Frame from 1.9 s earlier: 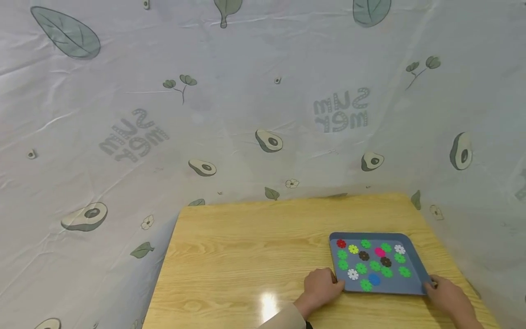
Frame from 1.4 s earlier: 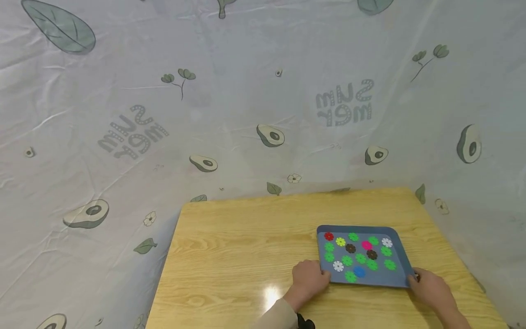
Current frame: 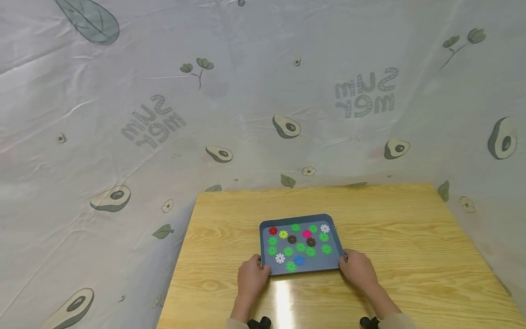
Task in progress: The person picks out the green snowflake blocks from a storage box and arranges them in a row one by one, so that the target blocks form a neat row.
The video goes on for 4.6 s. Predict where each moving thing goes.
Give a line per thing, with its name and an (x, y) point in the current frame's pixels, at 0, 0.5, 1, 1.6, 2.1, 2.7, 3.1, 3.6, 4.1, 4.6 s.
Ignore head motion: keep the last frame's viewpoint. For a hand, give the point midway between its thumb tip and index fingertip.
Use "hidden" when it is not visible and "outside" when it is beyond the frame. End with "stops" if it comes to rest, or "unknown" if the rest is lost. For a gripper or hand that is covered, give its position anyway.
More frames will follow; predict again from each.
blue-gray plastic tray: (301, 244) (279, 244) stops
green snowflake block: (311, 251) (311, 251) (311, 251) (284, 246) (285, 246) (288, 235) (311, 214) (319, 221) stops
left hand: (269, 264) (249, 265) stops
right hand: (347, 257) (325, 259) (318, 245) (287, 250) (289, 251) (294, 236) (317, 214) (326, 222) (326, 223) (311, 221)

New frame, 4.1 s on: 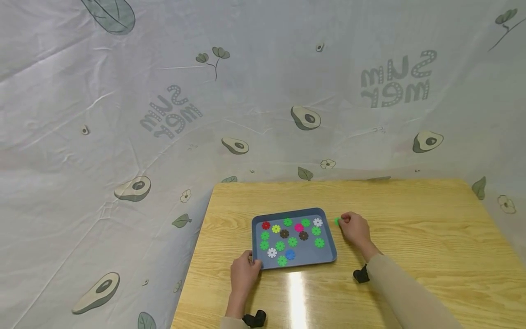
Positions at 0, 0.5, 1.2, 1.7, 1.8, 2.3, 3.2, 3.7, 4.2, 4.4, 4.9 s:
green snowflake block: (293, 241) (293, 241) (293, 241) (293, 239) (292, 238) (311, 216) (351, 220) stops
right hand: (345, 219) (329, 217) (296, 240) (296, 240) (295, 238) (314, 217) (355, 217) (354, 219) (351, 216) (340, 216) (297, 237)

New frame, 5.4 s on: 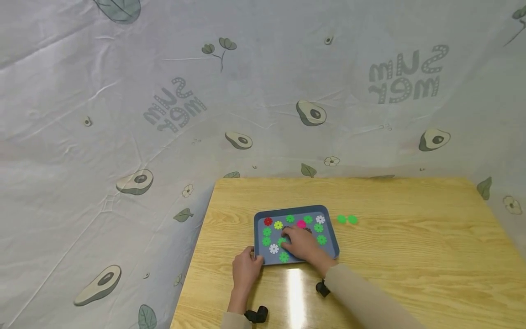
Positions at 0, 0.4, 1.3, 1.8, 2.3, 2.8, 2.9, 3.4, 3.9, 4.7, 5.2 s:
green snowflake block: (282, 241) (282, 241) (302, 217) (349, 209) (365, 215) (364, 218) stops
right hand: (286, 240) (287, 241) (308, 218) (354, 209) (369, 213) (368, 217) (368, 218) (366, 212) (325, 217) (288, 256) (290, 257)

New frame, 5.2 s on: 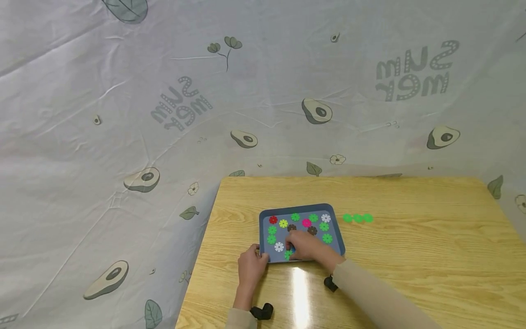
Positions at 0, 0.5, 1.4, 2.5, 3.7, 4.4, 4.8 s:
green snowflake block: (289, 254) (294, 242) (367, 209) (379, 218) stops
right hand: (295, 255) (298, 241) (372, 207) (384, 217) (293, 228) (275, 238) (275, 240)

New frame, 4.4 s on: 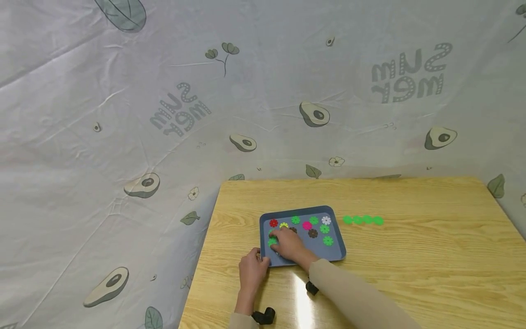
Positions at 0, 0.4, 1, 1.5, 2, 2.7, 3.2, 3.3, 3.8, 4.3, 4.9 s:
green snowflake block: (273, 241) (273, 242) (272, 242) (292, 221) (342, 205) (391, 217) stops
right hand: (275, 240) (275, 243) (276, 241) (294, 220) (346, 204) (395, 216) (394, 220) (394, 219) (375, 214) (321, 213) (278, 231)

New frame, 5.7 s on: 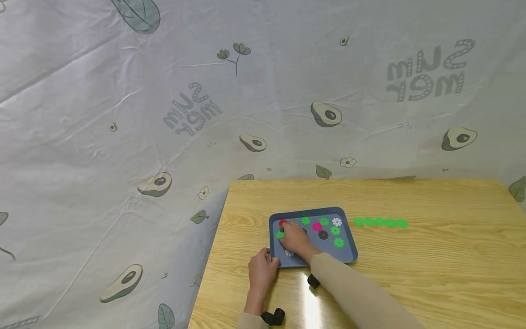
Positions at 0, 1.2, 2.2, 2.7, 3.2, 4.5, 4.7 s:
green snowflake block: (280, 235) (314, 210) (412, 217) (415, 221) stops
right hand: (285, 235) (319, 208) (417, 214) (423, 222) (421, 221) (315, 219) (312, 220)

